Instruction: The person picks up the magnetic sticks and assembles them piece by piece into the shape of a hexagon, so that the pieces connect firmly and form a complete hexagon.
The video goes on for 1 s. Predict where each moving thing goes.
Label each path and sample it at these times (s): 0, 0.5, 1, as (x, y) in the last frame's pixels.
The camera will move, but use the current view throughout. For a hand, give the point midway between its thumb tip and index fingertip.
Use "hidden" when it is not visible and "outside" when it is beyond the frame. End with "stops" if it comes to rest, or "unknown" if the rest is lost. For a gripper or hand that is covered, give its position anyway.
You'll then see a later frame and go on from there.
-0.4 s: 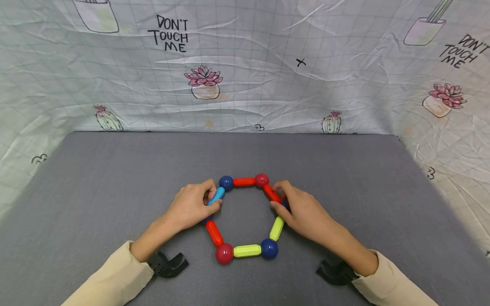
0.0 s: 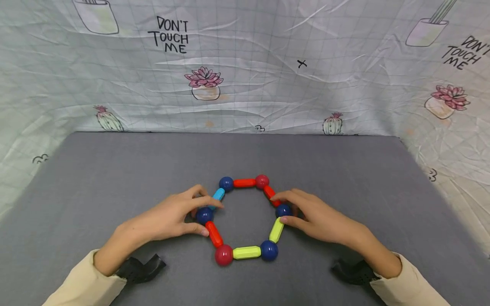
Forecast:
left hand: (215, 220) (214, 225) (215, 232)

